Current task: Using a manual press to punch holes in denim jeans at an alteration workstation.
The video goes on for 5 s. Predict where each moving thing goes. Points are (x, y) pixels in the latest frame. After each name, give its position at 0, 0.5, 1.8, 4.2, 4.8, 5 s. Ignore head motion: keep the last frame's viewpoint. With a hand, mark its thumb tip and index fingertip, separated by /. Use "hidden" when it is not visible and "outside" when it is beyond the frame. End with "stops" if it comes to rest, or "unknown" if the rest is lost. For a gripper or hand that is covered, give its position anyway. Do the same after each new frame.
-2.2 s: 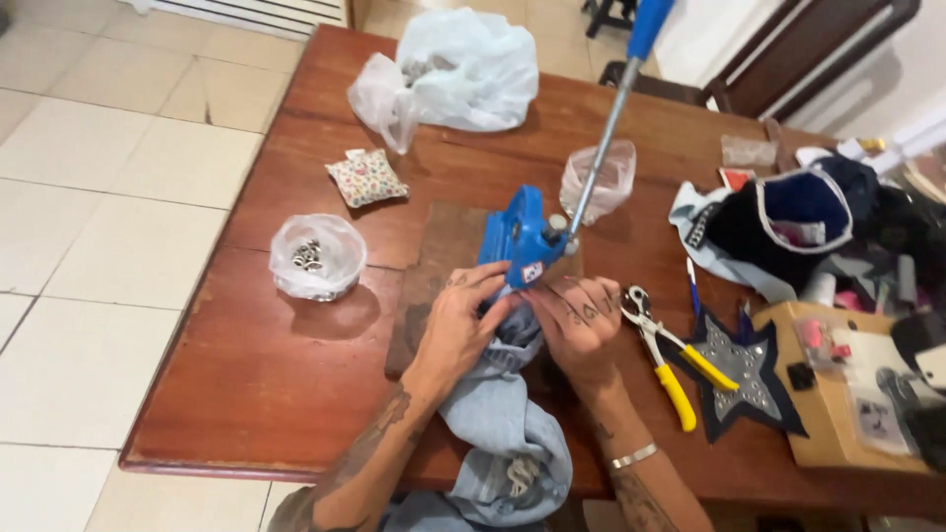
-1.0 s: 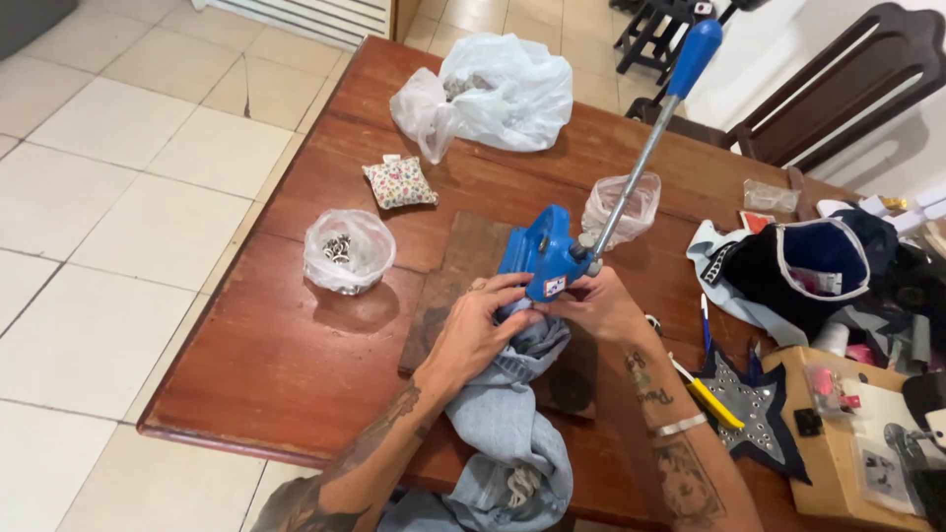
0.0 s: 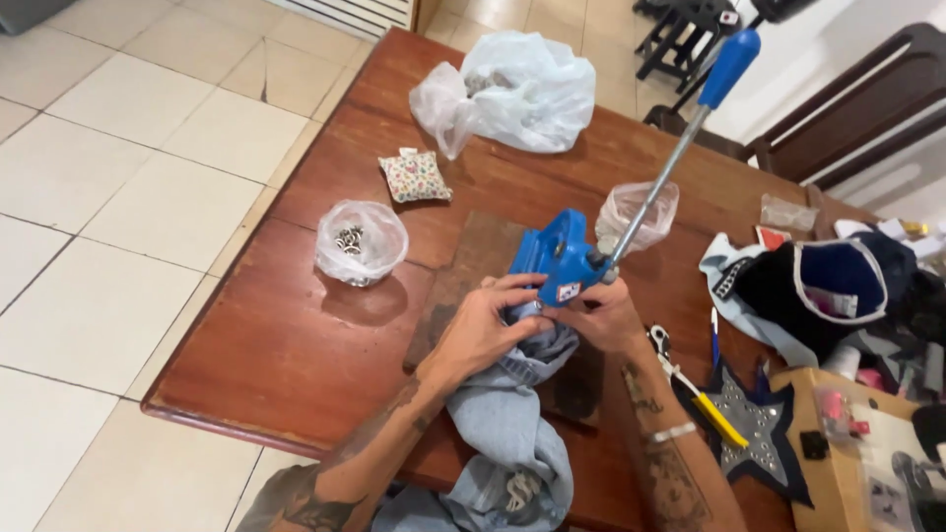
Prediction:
light blue denim jeans: (503, 421) (511, 414) (550, 409) (544, 343) (522, 417) (526, 419)
press lever with blue grip: (684, 140) (684, 140) (789, 181) (629, 340) (698, 149) (702, 151)
left hand: (548, 324)/(551, 301) (550, 322)/(551, 302) outside (718, 482)/(613, 444) (695, 11)/(696, 72) (523, 237)/(512, 231)
right hand: (544, 308)/(553, 305) (546, 307)/(552, 297) (545, 312)/(546, 298) (556, 268)/(586, 209) (555, 310)/(549, 313) (556, 314)/(546, 316)

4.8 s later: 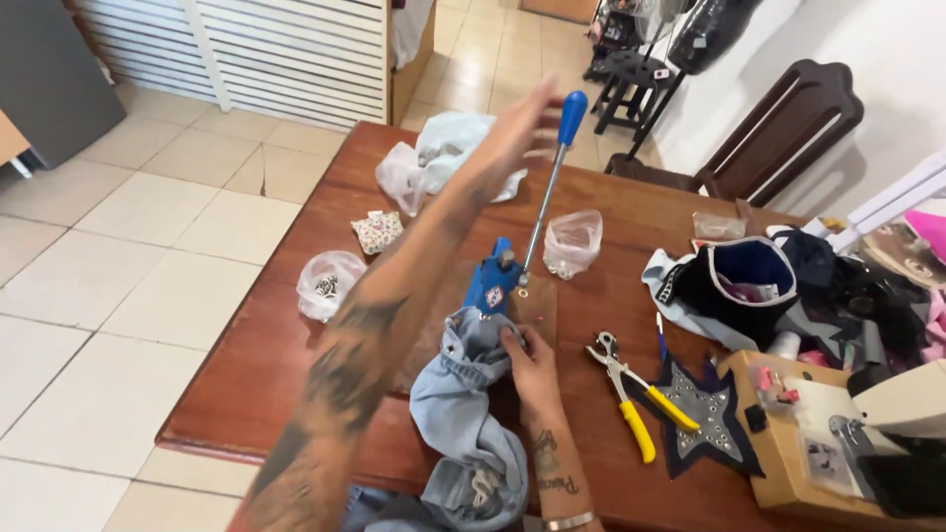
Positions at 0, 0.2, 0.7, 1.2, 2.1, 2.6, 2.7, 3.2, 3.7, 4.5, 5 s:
light blue denim jeans: (461, 406) (463, 406) (437, 476) (439, 487) (449, 512) (453, 506) (450, 505) (450, 505) (449, 502) (454, 494) (452, 473)
bent metal eyelet piece: hidden hidden (443, 412) (451, 422) (467, 441) (464, 435) (465, 434) (463, 430) (463, 429) (463, 412) (463, 402)
left hand: (545, 89)/(570, 127) (463, 269)/(460, 268) (445, 422)/(448, 423) (459, 449)/(458, 457) (469, 458)/(471, 467) (462, 450)/(465, 461) (462, 448)/(468, 464) (465, 448)/(470, 464) (465, 447)/(472, 463) (464, 445)/(467, 458) (463, 426)/(472, 435)
right hand: (505, 329)/(501, 333) (505, 332)/(498, 336) (477, 418)/(479, 412) (474, 444)/(472, 435) (506, 446)/(506, 444) (497, 455)/(506, 432) (474, 462)/(479, 447) (475, 451)/(474, 444) (476, 449)/(476, 441) (474, 445)/(473, 440) (470, 432)/(470, 421)

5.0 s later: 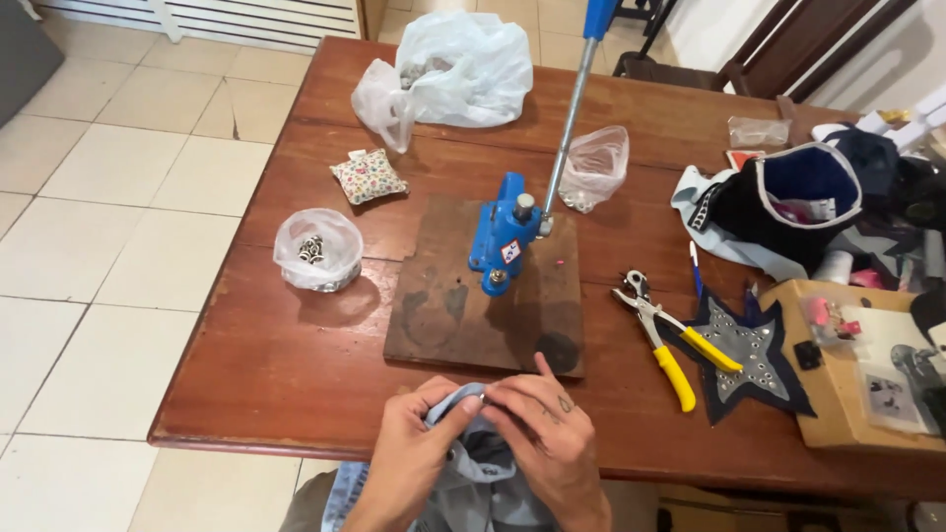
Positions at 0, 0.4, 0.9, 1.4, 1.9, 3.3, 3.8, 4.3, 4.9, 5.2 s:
light blue denim jeans: (476, 476) (482, 470) (485, 470) (482, 469) (489, 467) (486, 495) (484, 498) (495, 504) stops
bent metal eyelet piece: (483, 398) (485, 396) (487, 395) (488, 394) hidden (605, 297) stops
left hand: (480, 396)/(491, 404) (481, 395)/(489, 406) (480, 394)/(481, 416) (478, 389)/(491, 404) (469, 391)/(473, 401) (472, 422)/(476, 419) (471, 427)/(479, 437) (486, 448)/(495, 445) (478, 441)/(473, 440) (482, 430)/(473, 437)
right hand: (490, 406)/(489, 394) (492, 406)/(491, 401) (493, 408)/(488, 397) (492, 405)/(488, 384) (605, 309)/(603, 299) (490, 432)/(489, 423) (493, 422)/(488, 425) (500, 435)/(502, 431) (492, 445)/(492, 437) (499, 442)/(486, 421)

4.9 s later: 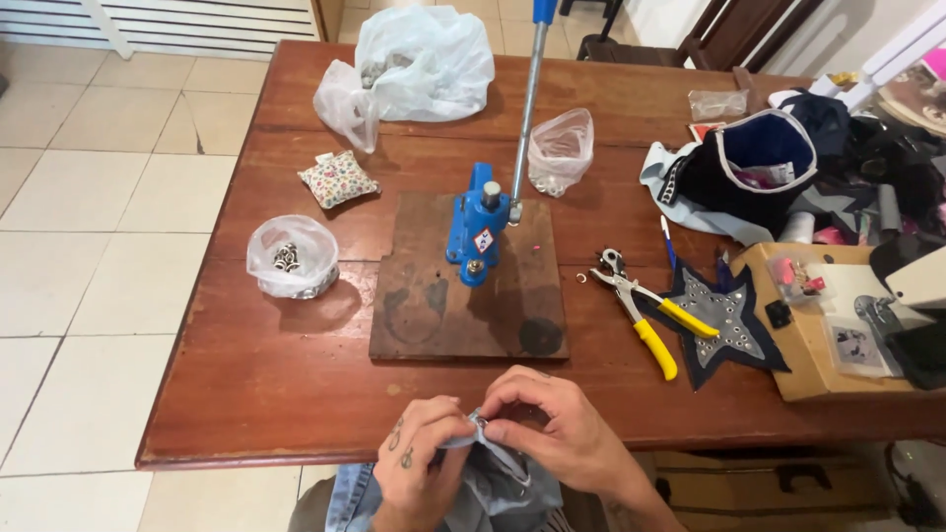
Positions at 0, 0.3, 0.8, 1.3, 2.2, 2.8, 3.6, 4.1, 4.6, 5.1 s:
light blue denim jeans: (491, 485) (488, 481) (473, 482) (478, 476) (475, 457) (454, 405) (456, 414) (475, 433) (477, 440) (473, 459)
bent metal eyelet piece: (479, 421) (477, 415) (474, 404) (471, 393) hidden hidden (595, 283) stops
small silver eyelet: hidden hidden hidden hidden hidden hidden hidden (466, 291) (479, 258) (477, 264)
left hand: (470, 426)/(465, 426) (473, 415)/(464, 423) (461, 430)/(466, 421) (468, 414)/(470, 406) (439, 388)/(446, 379) (438, 390)/(444, 380) (444, 389)/(446, 387) (446, 390)/(448, 385) (446, 388)/(447, 386) (450, 383)/(455, 380)
right hand: (484, 429)/(483, 421) (489, 425)/(475, 405) (477, 408)/(469, 398) (484, 396)/(476, 389) (590, 295)/(590, 290) (539, 292)/(525, 291) (290, 255)/(290, 265) (468, 302)/(464, 318) (480, 265)/(495, 284) (523, 331)/(526, 318)

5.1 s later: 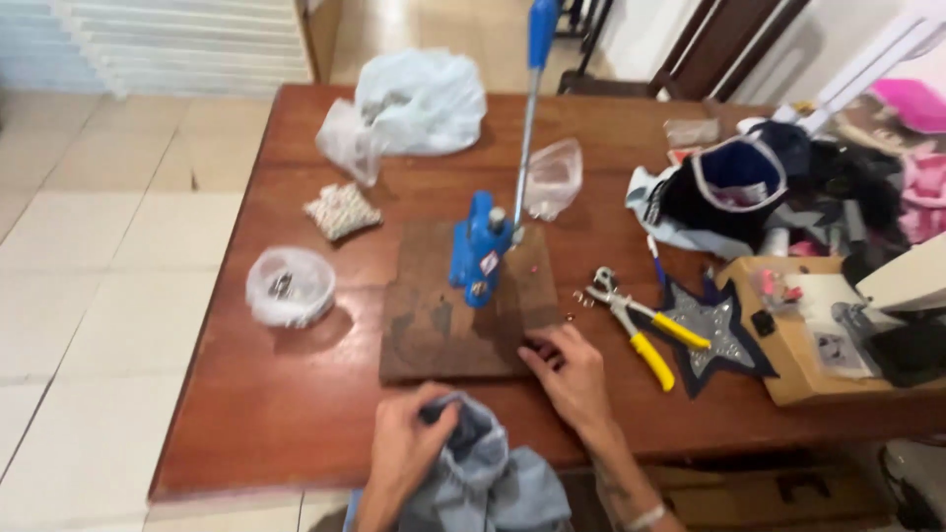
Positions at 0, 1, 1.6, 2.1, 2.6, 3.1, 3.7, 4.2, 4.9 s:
light blue denim jeans: (480, 473) (483, 465) (480, 469) (477, 450) (475, 390) (473, 372) (473, 374) (476, 369) (479, 348)
left hand: (455, 400)/(460, 396) (456, 398)/(458, 399) (460, 398)/(463, 390) (486, 380)/(483, 394) (477, 304)/(481, 315) (477, 283)/(470, 298) (472, 284)/(461, 292) (479, 289)/(483, 278) (483, 291)/(484, 279)
right hand: (522, 347)/(525, 334) (504, 289)/(504, 277) (479, 401)/(496, 370) (500, 367)/(493, 379) (493, 299)/(487, 307) (486, 277)/(488, 289) (488, 276)/(490, 291) (485, 273)/(491, 296) (522, 246)/(521, 244)

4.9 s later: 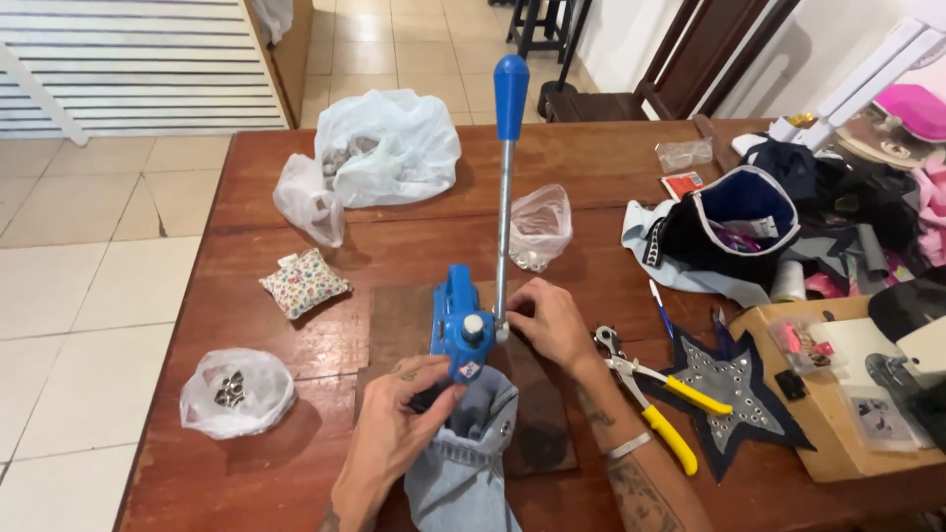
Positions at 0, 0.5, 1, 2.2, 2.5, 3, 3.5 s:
light blue denim jeans: (461, 465) (461, 487) (459, 491) (462, 508) stops
thin metal washer ring: hidden (508, 395) outside hidden hidden hidden hidden
right hand: (505, 314)/(504, 311) (512, 384)/(510, 387) (506, 504)/(520, 515) (463, 380)/(471, 367) (462, 381)/(462, 374) (458, 391)/(456, 386) (446, 396)/(488, 391)

